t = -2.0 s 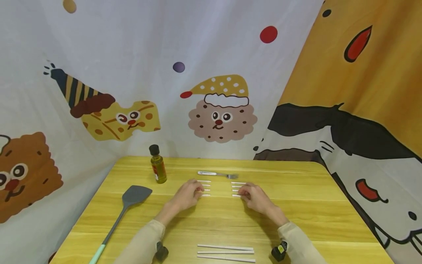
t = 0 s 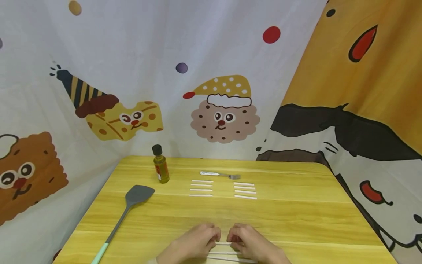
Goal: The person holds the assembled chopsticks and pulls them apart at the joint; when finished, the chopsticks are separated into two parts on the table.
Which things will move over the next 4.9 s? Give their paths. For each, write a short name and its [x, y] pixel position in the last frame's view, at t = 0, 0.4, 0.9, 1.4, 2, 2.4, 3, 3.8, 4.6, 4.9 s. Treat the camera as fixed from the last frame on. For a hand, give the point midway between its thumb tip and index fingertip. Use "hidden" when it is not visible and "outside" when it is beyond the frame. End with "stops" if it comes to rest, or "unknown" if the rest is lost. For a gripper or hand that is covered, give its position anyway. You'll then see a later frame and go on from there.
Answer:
white chopstick tip half: [212, 243] [211, 227] [210, 212] [209, 213] [209, 215] [162, 193] [184, 194] [200, 198] stops
white chopstick handle half: [240, 244] [239, 224] [237, 213] [236, 215] [236, 217] [281, 205] [262, 198] [247, 200] stops
left hand: [218, 245] [220, 230] [221, 216] [219, 218] [220, 220] [171, 194] [190, 195] [204, 200] stops
right hand: [230, 245] [233, 227] [228, 216] [227, 217] [230, 220] [272, 206] [258, 199] [245, 200] stops

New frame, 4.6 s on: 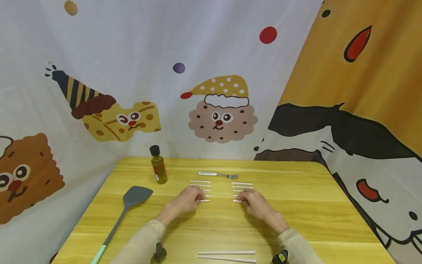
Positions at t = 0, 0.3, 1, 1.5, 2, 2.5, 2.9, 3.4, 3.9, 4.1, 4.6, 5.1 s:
white chopstick tip half: [212, 252] [212, 252] [212, 252] [212, 252] [212, 252] [211, 253] [212, 250] [211, 238] [209, 214] [209, 215] [207, 220] [206, 221]
white chopstick handle half: [241, 252] [241, 252] [241, 252] [241, 252] [241, 252] [240, 253] [240, 249] [238, 235] [236, 215] [236, 216] [234, 220] [233, 222]
left hand: [203, 202] [203, 202] [205, 200] [213, 223] [221, 249] [220, 253] [220, 252] [221, 240] [222, 219] [223, 219] [219, 225] [217, 226]
right hand: [241, 202] [242, 202] [244, 197] [238, 216] [229, 242] [229, 250] [227, 252] [230, 238] [229, 218] [227, 219] [225, 224] [225, 226]

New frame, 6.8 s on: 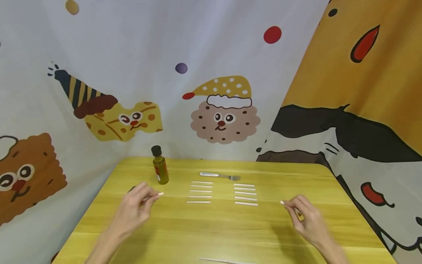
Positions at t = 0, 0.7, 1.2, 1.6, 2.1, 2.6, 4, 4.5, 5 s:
white chopstick tip half: [150, 197] [188, 198] [193, 197] [198, 204] [197, 207] stops
white chopstick handle half: hidden [259, 204] [252, 203] [249, 206] [247, 208] stops
left hand: [159, 199] [192, 199] [197, 199] [201, 205] [202, 209] [203, 210] [202, 214] [215, 246] [217, 261]

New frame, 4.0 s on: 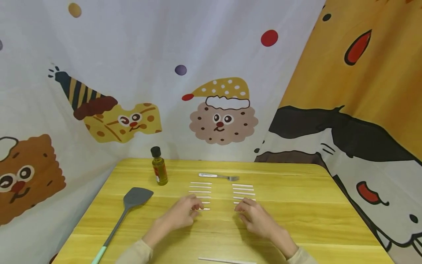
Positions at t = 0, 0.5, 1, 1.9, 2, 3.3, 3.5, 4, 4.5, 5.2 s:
white chopstick tip half: [212, 260] [212, 260] [212, 260] [209, 230] [209, 221] [158, 200] [174, 203] [191, 212] [196, 216] [197, 218]
white chopstick handle half: [242, 263] hidden hidden [237, 230] [236, 220] [281, 206] [266, 209] [253, 214] [248, 215] [247, 216]
left hand: [201, 214] [214, 245] [217, 260] [215, 234] [215, 225] [170, 201] [181, 203] [198, 213] [204, 219] [205, 221]
right hand: [239, 215] [230, 247] [229, 258] [230, 233] [230, 224] [271, 207] [262, 209] [252, 215] [246, 216] [244, 217]

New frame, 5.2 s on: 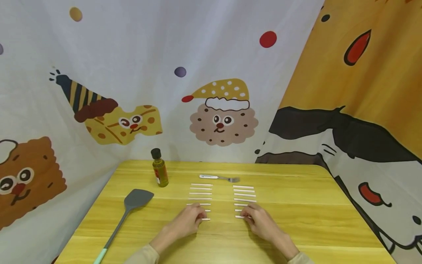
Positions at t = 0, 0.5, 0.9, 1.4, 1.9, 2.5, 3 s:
left hand: [205, 222] [205, 222] [207, 222] [220, 249] outside [222, 261] unknown
right hand: [244, 218] [244, 218] [243, 218] [234, 237] outside [235, 258] unknown

